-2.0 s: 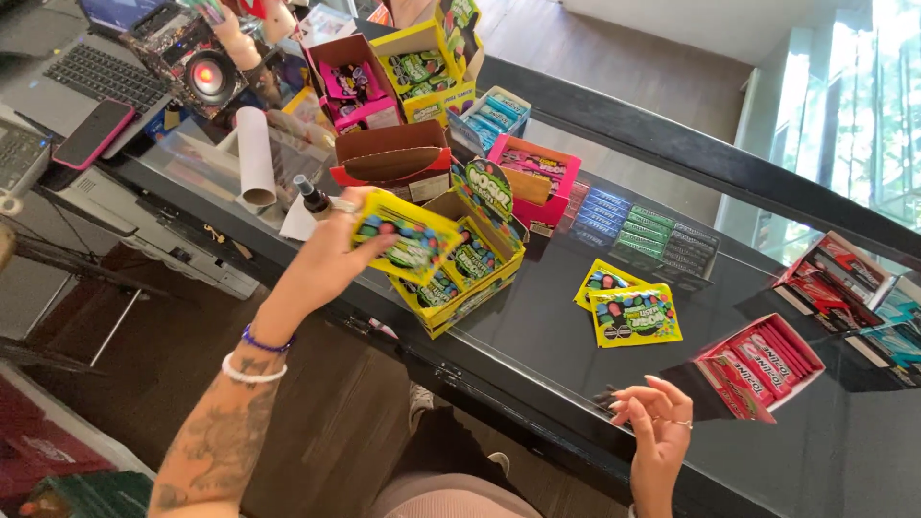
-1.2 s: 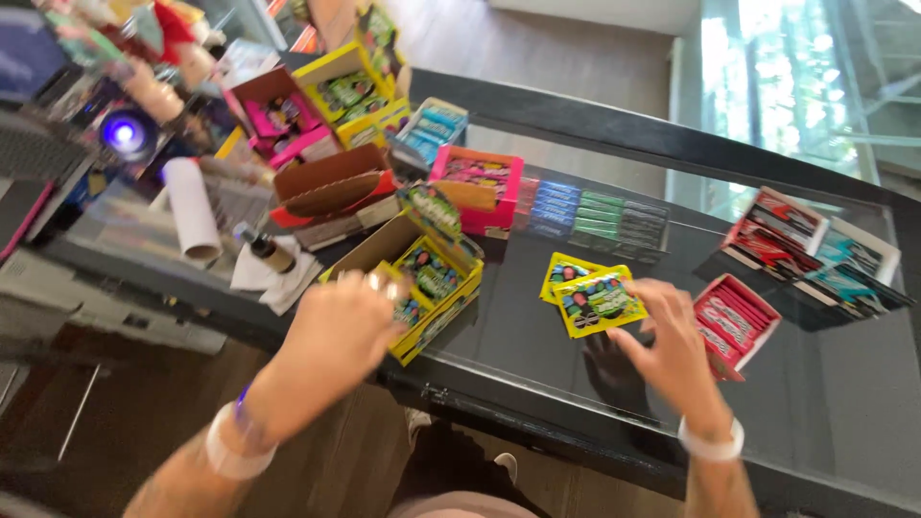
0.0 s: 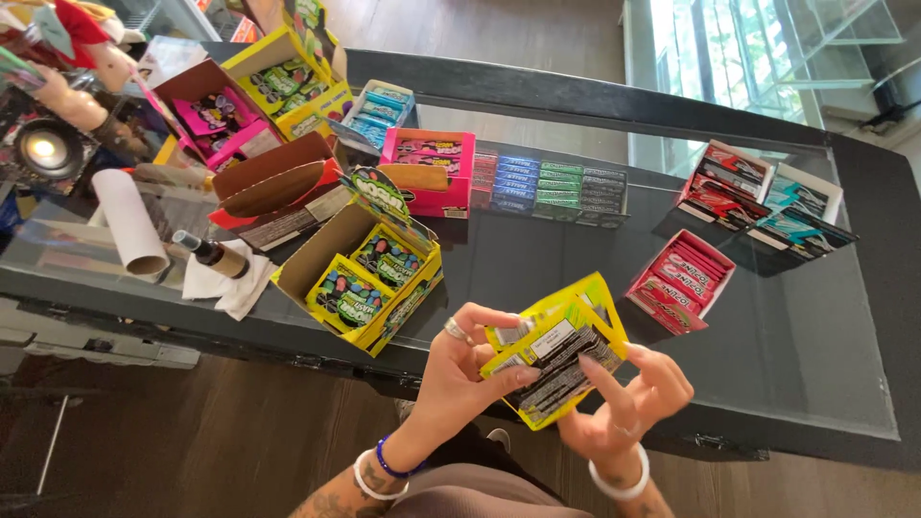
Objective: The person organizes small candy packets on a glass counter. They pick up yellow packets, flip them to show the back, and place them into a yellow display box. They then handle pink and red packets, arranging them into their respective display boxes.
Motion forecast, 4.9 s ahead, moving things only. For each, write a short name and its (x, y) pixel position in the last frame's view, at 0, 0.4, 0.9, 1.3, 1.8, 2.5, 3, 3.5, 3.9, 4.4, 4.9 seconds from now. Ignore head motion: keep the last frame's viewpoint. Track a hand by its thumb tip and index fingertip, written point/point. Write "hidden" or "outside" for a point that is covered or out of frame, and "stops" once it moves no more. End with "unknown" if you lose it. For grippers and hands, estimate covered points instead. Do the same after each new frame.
yellow candy packet: (548, 328) (567, 330) (553, 348) (545, 355) (530, 353) (460, 329) (366, 281) (381, 255) (384, 253) (394, 262) (395, 262)
yellow candy packet: (561, 366) (592, 381) (613, 370) (606, 368) (586, 364) (500, 296) (424, 261) (516, 310) (524, 337) (525, 332) (514, 336)
left hand: (533, 374)/(517, 332) (536, 368)/(508, 374) (572, 417)/(583, 382) (576, 427)/(580, 383) (566, 428)/(567, 385) (457, 337)/(466, 306) (355, 298)/(366, 279) (359, 266)/(386, 257) (325, 290)/(350, 286) (343, 317)/(363, 241) (359, 314)/(366, 251)
right hand: (561, 382)/(585, 363) (587, 373)/(603, 347) (604, 355)/(613, 324) (590, 352)/(606, 331) (572, 349)/(593, 329) (516, 323)/(501, 333) (447, 289)/(460, 256) (549, 319)/(547, 299) (554, 341)/(553, 324) (556, 334)/(557, 320) (537, 340)/(542, 319)

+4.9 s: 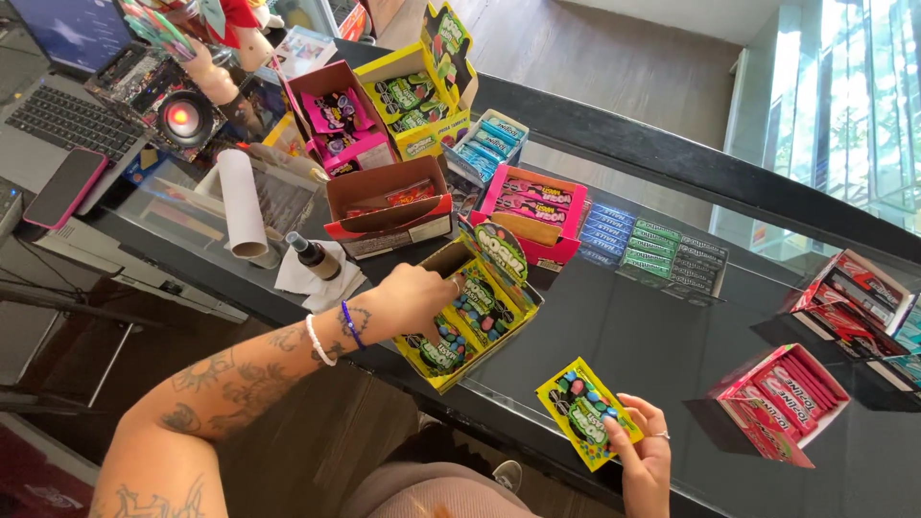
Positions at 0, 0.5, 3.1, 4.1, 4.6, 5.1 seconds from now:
yellow candy packet: (589, 413) (590, 411) hidden (463, 375) stops
yellow candy display box: (463, 315) (463, 315) (455, 320) (472, 316) (476, 338) (498, 323)
left hand: (435, 347)/(453, 284) (397, 261)/(430, 278) (466, 370)/(498, 343) (460, 339)/(431, 282) (462, 405)/(387, 306) (441, 382)/(420, 254)
right hand: (611, 423)/(620, 401) (586, 432)/(632, 387) (786, 453)/(796, 374) (535, 370)/(542, 319) (515, 379)/(517, 321) (526, 459)/(607, 317)

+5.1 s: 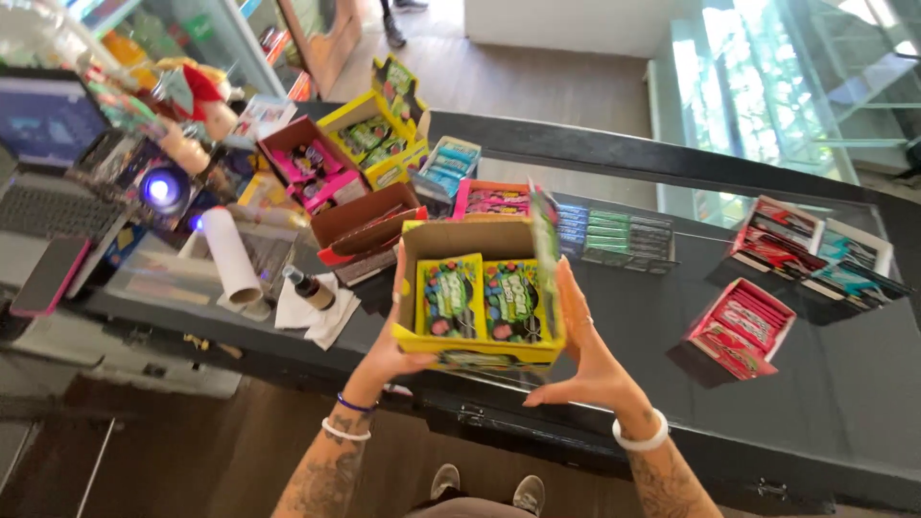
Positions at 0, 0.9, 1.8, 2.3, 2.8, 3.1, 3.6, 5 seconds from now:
yellow candy display box: (479, 298) (533, 260) (603, 393) (651, 467) outside (718, 495) (722, 398) (761, 286)
left hand: (440, 367)/(400, 260) (438, 237)/(486, 225) (519, 418)/(545, 293) (585, 477)/(565, 362) (647, 481)/(667, 472) (699, 415)/(717, 410) (672, 398)/(671, 376) unknown
right hand: (528, 412)/(569, 274) (505, 401)/(597, 346) (617, 464)/(627, 432) unknown

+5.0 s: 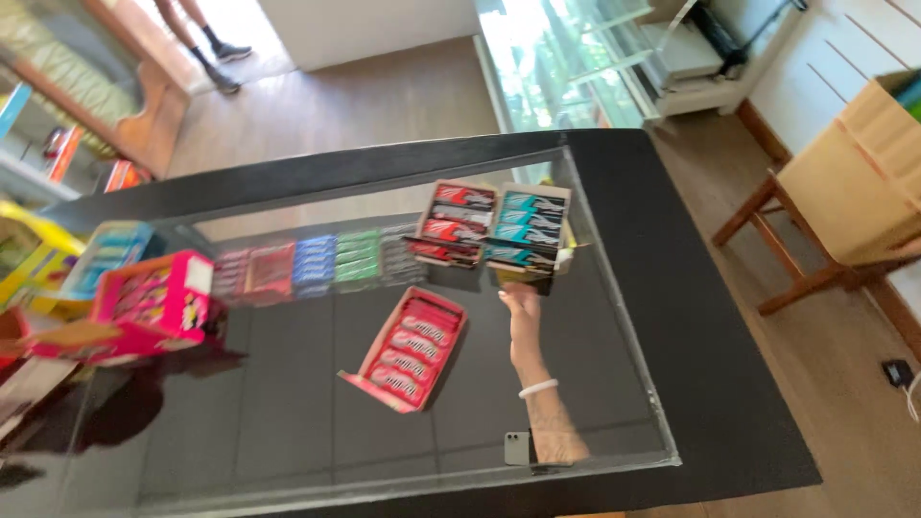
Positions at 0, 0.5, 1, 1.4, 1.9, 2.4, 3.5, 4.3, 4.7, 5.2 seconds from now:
red Topline gum box: (412, 350) (412, 350) (412, 350) (403, 344) (368, 344) stops
red cardboard candy box: (29, 374) (29, 374) (29, 374) (29, 374) outside outside (18, 401) outside stops
pink candy bar display box: (144, 308) (144, 308) (144, 308) (144, 308) (144, 308) (144, 308) (213, 352) (215, 421) (234, 435) (199, 447)
right hand: (502, 290)/(510, 281) (482, 411)/(488, 374) (460, 427)/(478, 347) (462, 397)/(422, 359) (499, 392)/(498, 364) (190, 378)/(182, 331) (207, 425)/(218, 412) (239, 477)/(252, 491) (263, 493)/(277, 491) (243, 477)/(245, 486)

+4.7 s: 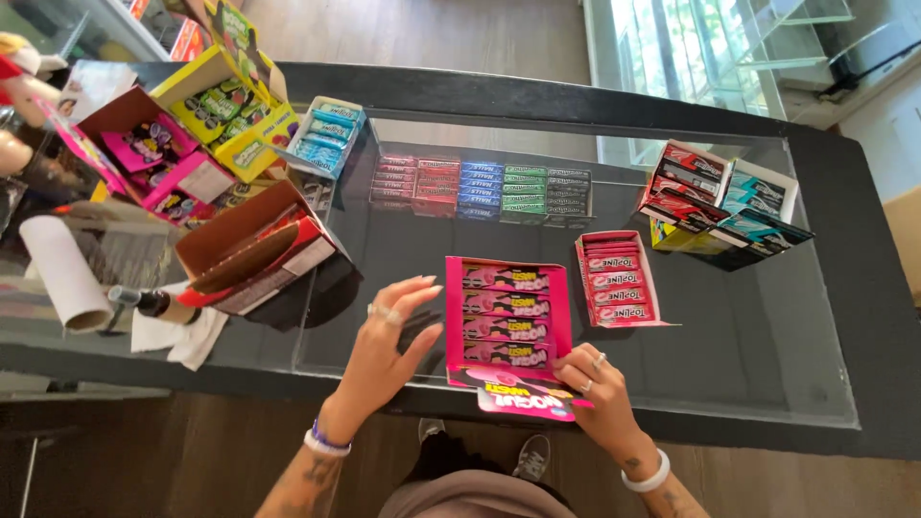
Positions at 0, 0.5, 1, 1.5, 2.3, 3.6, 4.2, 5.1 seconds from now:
pink candy bar display box: (508, 329) (469, 332) (469, 327) (467, 298) (473, 293) (465, 322) (465, 314) (466, 314)
pink wrapped candy bar: (507, 305) (507, 305) (507, 305) (507, 305) (507, 305) (507, 305) (424, 316) (443, 295)
left hand: (438, 329)/(442, 293) (387, 332)/(424, 331) (433, 404)/(428, 352) (444, 361)/(434, 349) (432, 320)/(407, 336) (430, 378)/(434, 367) (438, 373)/(435, 349) (433, 372)/(434, 345)
right hand: (547, 381)/(559, 382) (519, 365)/(526, 372) (519, 363)/(530, 365) (512, 319)/(530, 330) (516, 289)/(529, 328) (505, 317)/(497, 327) (462, 319)/(467, 304) (459, 297)/(462, 288)

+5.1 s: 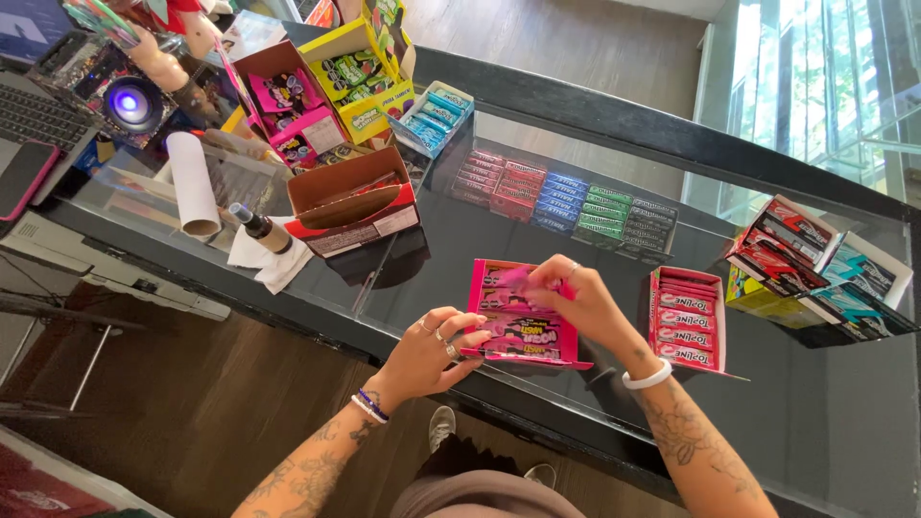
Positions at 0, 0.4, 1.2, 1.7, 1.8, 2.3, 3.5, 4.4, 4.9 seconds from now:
pink candy bar display box: (524, 315) (525, 315) (525, 315) (525, 315) (525, 315) (525, 315) (515, 309) (497, 335) (457, 505)
pink wrapped candy bar: (528, 282) (603, 282) (652, 390) (618, 276) (580, 266) (507, 298) (499, 302) stops
left hand: (480, 360)/(488, 335) (497, 335)/(504, 286) (535, 388)/(530, 367) (496, 304)/(496, 307) (492, 318)/(489, 313) (487, 331)/(474, 309) (459, 316)/(471, 269) (434, 332)/(461, 286) (388, 511)/(398, 442)
right hand: (523, 296)/(528, 289) (594, 282)/(613, 261) (611, 382)/(638, 365) (587, 284)/(570, 276) (557, 280)/(551, 278) (509, 308)/(500, 297) (548, 363)/(556, 342) (519, 404)/(543, 399) outside

